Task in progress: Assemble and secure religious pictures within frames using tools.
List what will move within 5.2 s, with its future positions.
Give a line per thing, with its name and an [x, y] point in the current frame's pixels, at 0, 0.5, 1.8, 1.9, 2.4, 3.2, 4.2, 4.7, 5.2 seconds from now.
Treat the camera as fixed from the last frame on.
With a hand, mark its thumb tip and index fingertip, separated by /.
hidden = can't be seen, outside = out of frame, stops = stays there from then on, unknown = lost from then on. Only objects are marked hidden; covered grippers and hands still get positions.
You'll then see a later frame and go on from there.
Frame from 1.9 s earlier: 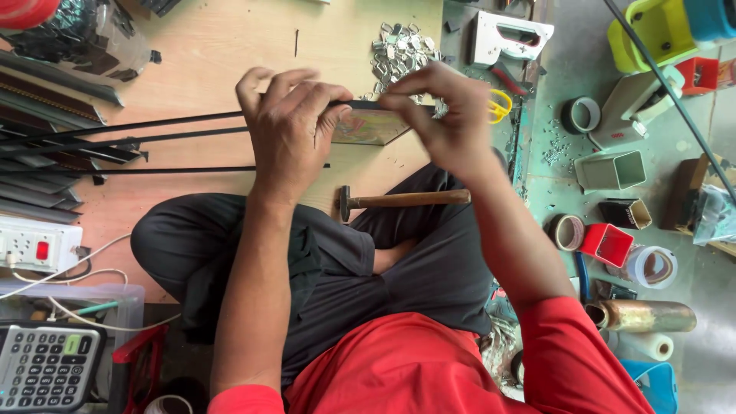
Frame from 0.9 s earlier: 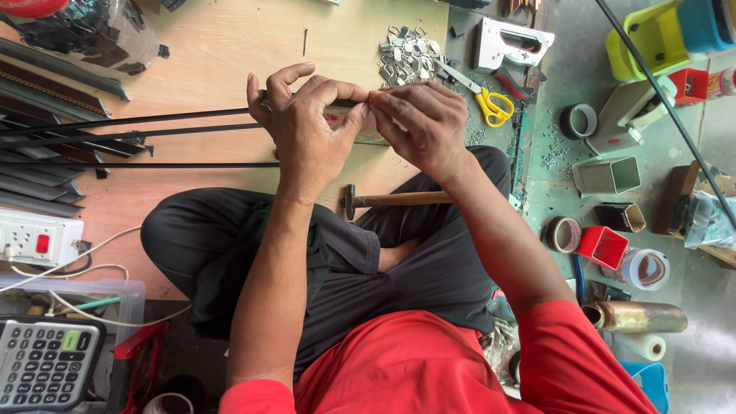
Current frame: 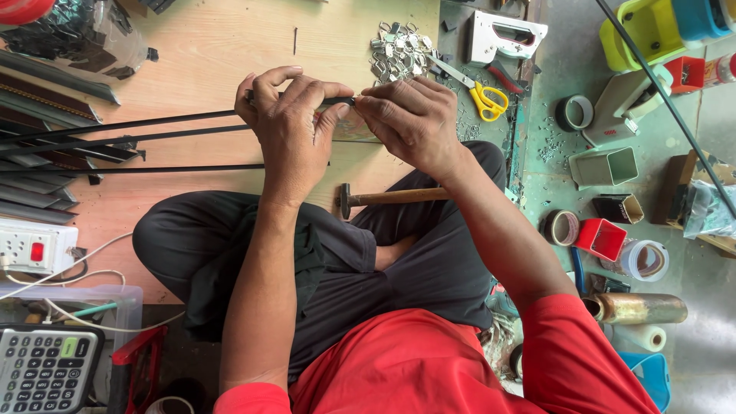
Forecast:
framed deity picture with black edging: [348, 122] [353, 122] [349, 122] [359, 118] [357, 119] [357, 119] [362, 109] [296, 48] outside
wooden-handled hammer: [397, 197] [397, 197] [397, 197] [397, 197] [391, 189] [425, 118] [392, 213] [383, 198] [383, 198]
left hand: [352, 105]/[347, 95] [353, 106]/[349, 96] [359, 106]/[347, 103] [358, 107]/[348, 106] [354, 107]/[346, 101] [353, 107]/[344, 104] [363, 91]/[348, 82] [210, 64]/[219, 73] [106, 57]/[152, 36]
right hand: [358, 113]/[357, 101] [367, 97]/[375, 91] [377, 131]/[360, 109] [382, 158]/[365, 147] [411, 197]/[403, 181] [456, 145]/[459, 112] [394, 207]/[396, 194] [424, 50]/[396, 44] outside

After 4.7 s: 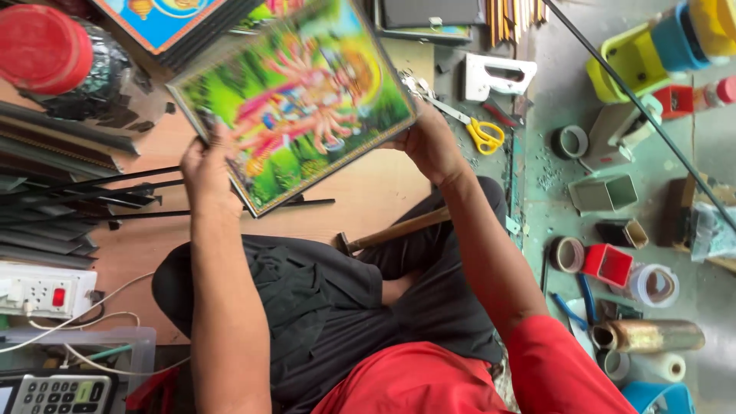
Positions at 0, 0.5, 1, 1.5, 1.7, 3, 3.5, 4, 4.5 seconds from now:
framed deity picture with black edging: [294, 103] outside outside stops
deity picture board: [267, 10] [267, 10] [267, 10] outside outside [374, 114] [314, 142] [337, 189] [352, 191]
long black edging strip: [644, 113] [644, 113] [644, 113] [644, 113] [644, 113] [656, 106] [617, 78] [517, 160] [621, 179]
left hand: [217, 124]/[225, 131] [127, 125]/[167, 102] [163, 108]/[191, 96] [183, 110]/[193, 98] [191, 106]/[201, 95] [282, 151]/[275, 139] [239, 134]/[231, 140] [250, 156]/[250, 152] [286, 164]/[314, 152]
right hand: [408, 102]/[384, 96] [302, 44]/[295, 32] [288, 31]/[292, 37] [346, 7]/[347, 13] outside [525, 22]/[542, 6] [531, 25]/[531, 19] [475, 165]/[457, 144] [514, 169]/[508, 155]

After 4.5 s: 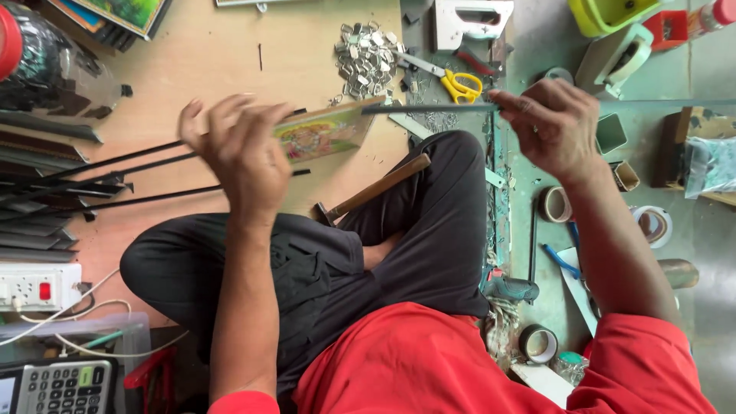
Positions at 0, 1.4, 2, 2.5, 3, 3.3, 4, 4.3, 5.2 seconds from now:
deity picture board: [308, 133] [266, 143] [241, 146] [294, 138] [269, 144] [264, 141] [260, 137] stops
yellow-handled scissors: [446, 76] [446, 76] [446, 76] [446, 76] [446, 76] [446, 76] [457, 93] [493, 168] [430, 107]
long black edging strip: [609, 105] [570, 97] [459, 90] [492, 88] [498, 89] [478, 94] [491, 83] [497, 82] [520, 122]
left hand: [261, 126]/[287, 110] [358, 125]/[356, 91] [178, 180]/[192, 90] [201, 125]/[214, 96] [347, 95]/[373, 75] [373, 112]/[376, 102] [364, 106]/[363, 96] [364, 107]/[361, 95] [362, 96]/[367, 88]
right hand: [500, 110]/[491, 95] [391, 122]/[379, 106] [244, 136]/[224, 123] [347, 106]/[329, 98] [374, 116]/[356, 102] [466, 96]/[464, 81] [467, 119]/[474, 103] [492, 173]/[489, 175] [434, 142]/[433, 132]

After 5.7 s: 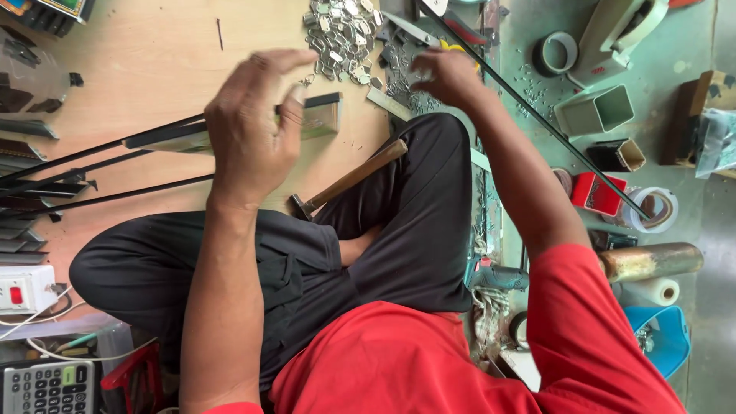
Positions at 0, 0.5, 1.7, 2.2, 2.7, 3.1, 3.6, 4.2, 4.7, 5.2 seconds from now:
deity picture board: [209, 136] [209, 136] [209, 136] [209, 136] [209, 136] [209, 136] [223, 148] [218, 150] [234, 148] [246, 138]
left hand: [300, 82]/[307, 57] [260, 73]/[258, 28] [251, 81]/[240, 31] [251, 92]/[238, 34] [250, 94]/[234, 35] [123, 111]/[151, 21] [216, 111]/[203, 108] [233, 128]/[218, 119] [242, 127]/[231, 127] [246, 127]/[232, 125]
right hand: [411, 89]/[411, 72] [427, 70]/[429, 70] [424, 91]/[429, 85] [432, 81]/[437, 68] [439, 64]/[436, 58] [370, 53]/[371, 52] [230, 108]/[230, 99] [238, 126]/[228, 113] [264, 141]/[229, 132] [346, 195]/[336, 183]

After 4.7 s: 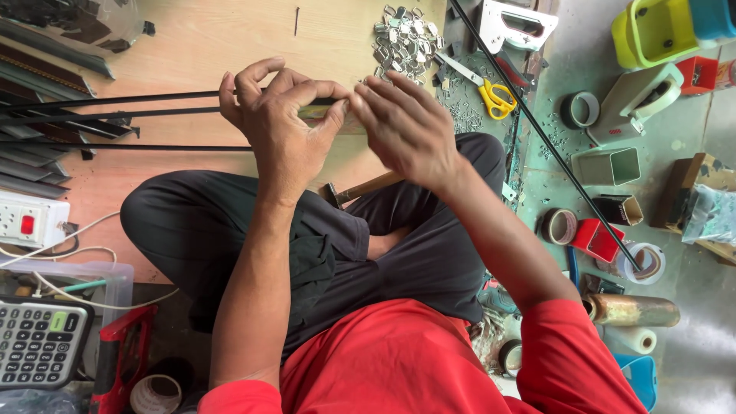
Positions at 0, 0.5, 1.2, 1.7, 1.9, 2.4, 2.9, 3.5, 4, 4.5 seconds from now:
deity picture board: [343, 118] [363, 110] [365, 108] [366, 110] [367, 118] [346, 108] [347, 74] [341, 82] [346, 97] [343, 95]
wooden-handled hammer: [377, 184] [397, 187] [416, 113] [409, 115] [410, 115] [403, 189] [372, 157] stops
long black edging strip: [541, 132] [541, 132] [541, 132] [541, 132] [541, 132] [541, 132] [557, 138] [611, 127] [681, 99] [656, 113]
left hand: [350, 102]/[341, 99] [356, 102]/[346, 97] [358, 101]/[346, 92] [344, 98]/[346, 88] [344, 103]/[340, 92] [405, 112]/[395, 84] [243, 69]/[235, 66] [225, 56]/[240, 82] [226, 53]/[240, 80] [226, 50]/[239, 74]
right hand: [370, 118]/[353, 101] [398, 192]/[389, 179] [458, 142]/[451, 108] [446, 149]/[435, 106] [458, 150]/[445, 109] [399, 191]/[390, 174] [459, 30]/[471, 3] [496, 51]/[491, 31] [456, 96]/[450, 78] [470, 101]/[466, 86]

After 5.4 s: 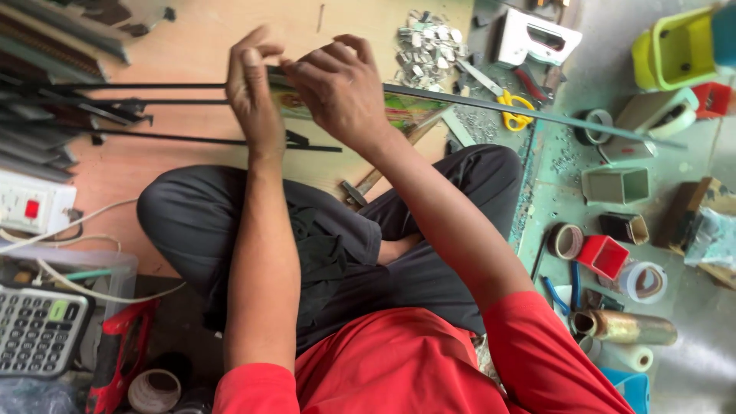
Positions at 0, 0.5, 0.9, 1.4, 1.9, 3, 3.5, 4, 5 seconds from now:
deity picture board: [385, 112] [354, 108] [384, 109] [345, 103] [349, 103] [352, 107] [347, 106] [346, 104] [362, 101]
yellow-handled scissors: [501, 97] [501, 97] [501, 97] [501, 97] [501, 97] [526, 209] [476, 153] [537, 87] [526, 87]
long black edging strip: [489, 105] [524, 123] [536, 114] [487, 98] [504, 104] [482, 83] [484, 93] [522, 76] [603, 41]
left hand: [239, 59]/[266, 32] [244, 63]/[248, 41] [361, 72]/[379, 52] [448, 102]/[461, 93] [461, 103]/[469, 92] [471, 87]/[470, 85] [474, 85]/[469, 85] [459, 99]/[463, 91] [443, 51]/[463, 12]
right hand: [292, 76]/[284, 61] [443, 106]/[434, 93] [440, 106]/[436, 92] [567, 111]/[570, 99] [529, 130]/[541, 112] [498, 229]/[500, 224] [446, 195]/[450, 169] [533, 109]/[544, 101] [519, 104]/[520, 100]

